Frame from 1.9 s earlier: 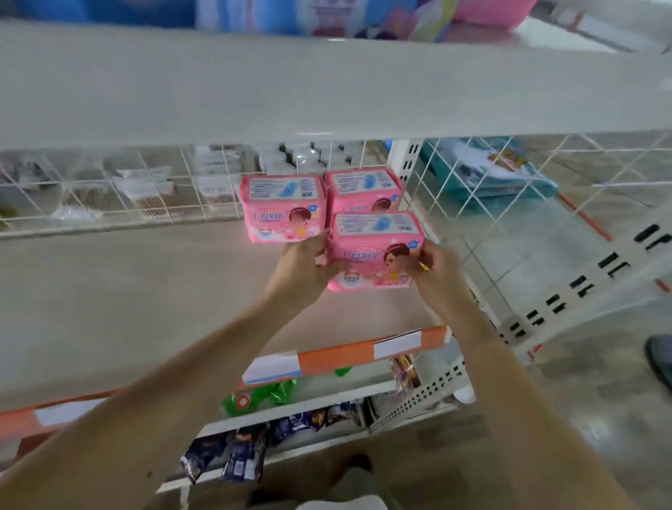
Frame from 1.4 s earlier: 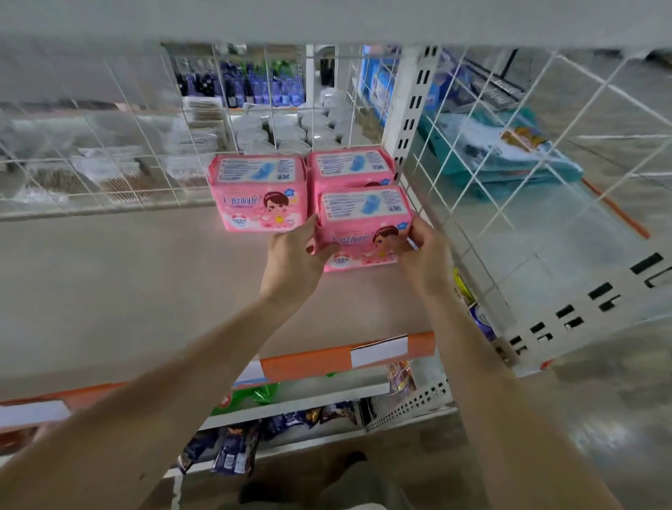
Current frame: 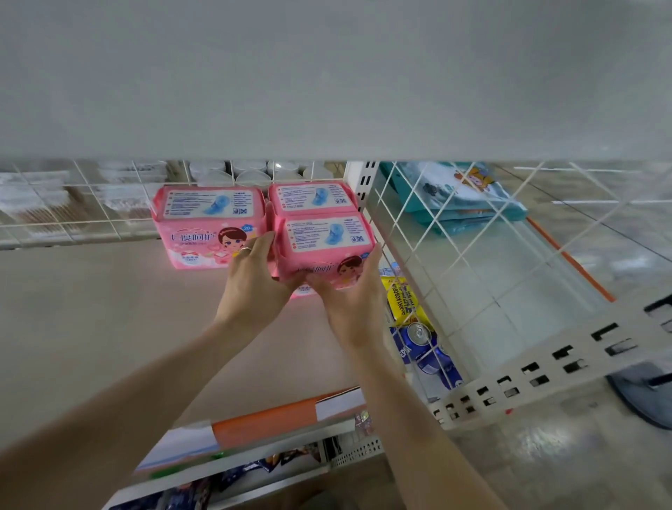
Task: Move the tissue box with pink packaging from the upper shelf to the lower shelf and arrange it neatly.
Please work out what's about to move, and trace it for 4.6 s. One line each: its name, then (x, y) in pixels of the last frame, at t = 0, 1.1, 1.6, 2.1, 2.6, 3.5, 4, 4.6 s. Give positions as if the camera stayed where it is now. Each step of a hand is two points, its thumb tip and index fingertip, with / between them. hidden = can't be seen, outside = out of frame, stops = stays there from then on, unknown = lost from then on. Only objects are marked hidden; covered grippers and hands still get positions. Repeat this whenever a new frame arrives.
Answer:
left hand: (313, 273)/(281, 233) (289, 269)/(266, 244) (166, 374)/(156, 284) outside/(20, 416) unknown
right hand: (301, 270)/(358, 240) (304, 252)/(373, 223) (184, 429)/(247, 311) outside/(200, 358) unknown

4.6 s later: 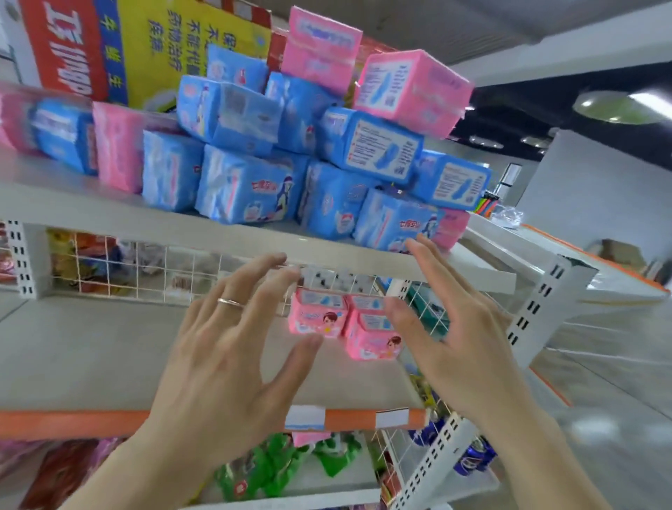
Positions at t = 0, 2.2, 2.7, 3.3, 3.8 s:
pink tissue pack: (412, 93) hidden outside (375, 469) (464, 444)

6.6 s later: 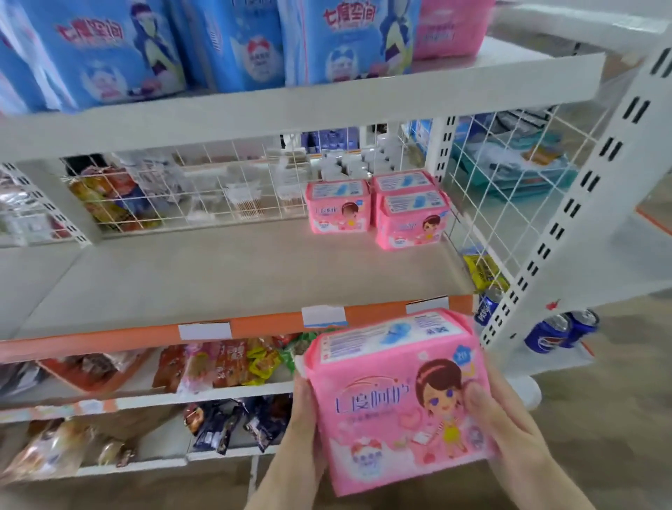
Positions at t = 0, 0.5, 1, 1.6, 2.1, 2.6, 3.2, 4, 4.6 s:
pink tissue pack: hidden hidden (401, 346) (355, 302) (350, 293) (350, 251) (348, 230) stops

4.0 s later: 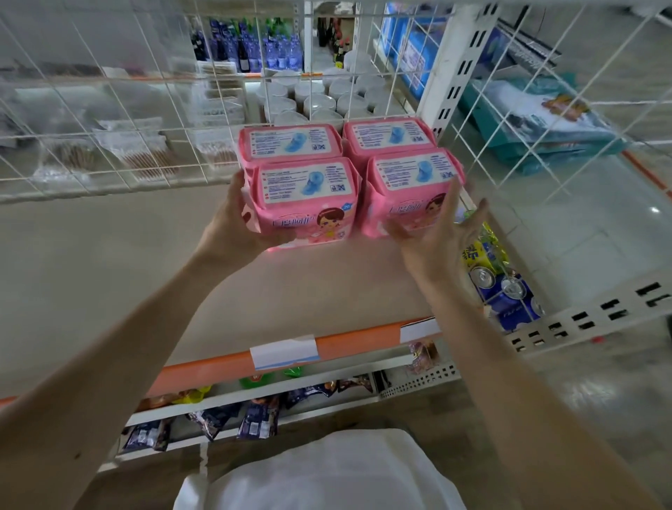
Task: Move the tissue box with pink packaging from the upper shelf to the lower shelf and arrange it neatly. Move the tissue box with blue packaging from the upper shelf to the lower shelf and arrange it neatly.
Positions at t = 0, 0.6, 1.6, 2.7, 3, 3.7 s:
left hand: (301, 236)/(265, 175) (291, 235)/(275, 192) (315, 219)/(253, 145) (359, 405)/(302, 297) outside unknown
right hand: (378, 220)/(458, 178) (365, 208)/(427, 171) (366, 197)/(446, 179) (400, 360)/(430, 257) outside/(421, 420) unknown

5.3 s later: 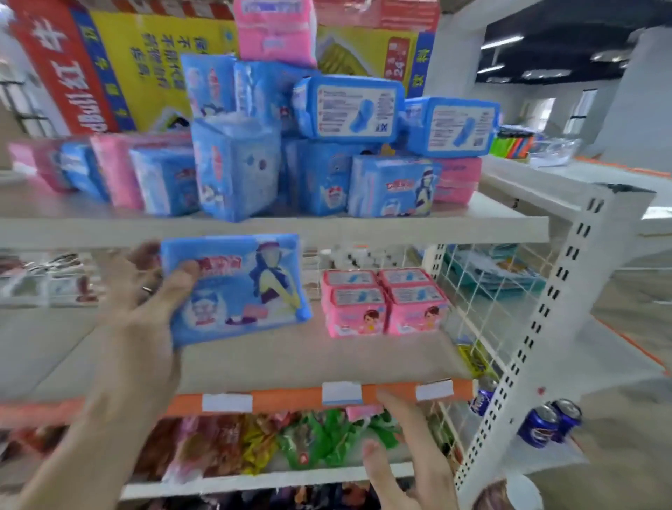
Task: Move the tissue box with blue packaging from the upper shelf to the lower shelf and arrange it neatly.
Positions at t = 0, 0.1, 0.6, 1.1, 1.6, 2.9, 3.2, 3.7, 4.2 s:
small blue tissue pack: hidden (259, 323) (257, 350) (265, 392) (301, 442) (179, 402) (197, 389) (234, 342) (235, 322)

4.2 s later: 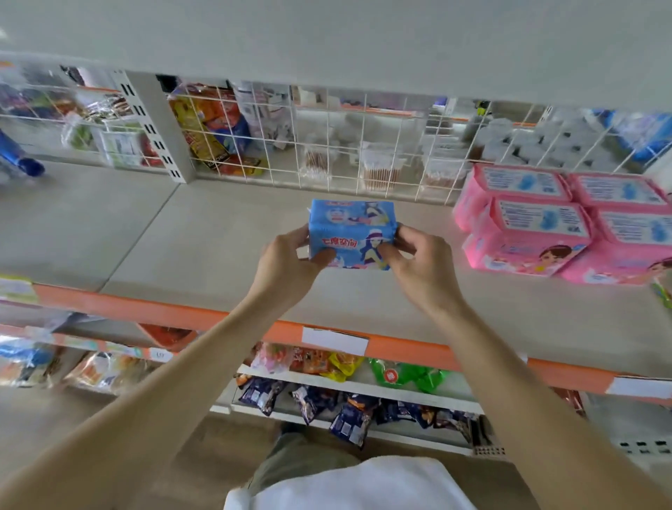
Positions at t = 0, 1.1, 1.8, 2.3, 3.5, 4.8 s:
small blue tissue pack: (352, 233) (333, 187) stops
left hand: (330, 246)/(327, 225) (310, 205)/(296, 186) (321, 313)/(295, 248) (347, 435)/(302, 287) unknown
right hand: (381, 244)/(377, 231) (346, 210)/(379, 200) (349, 299)/(376, 250) (402, 385)/(439, 249) unknown

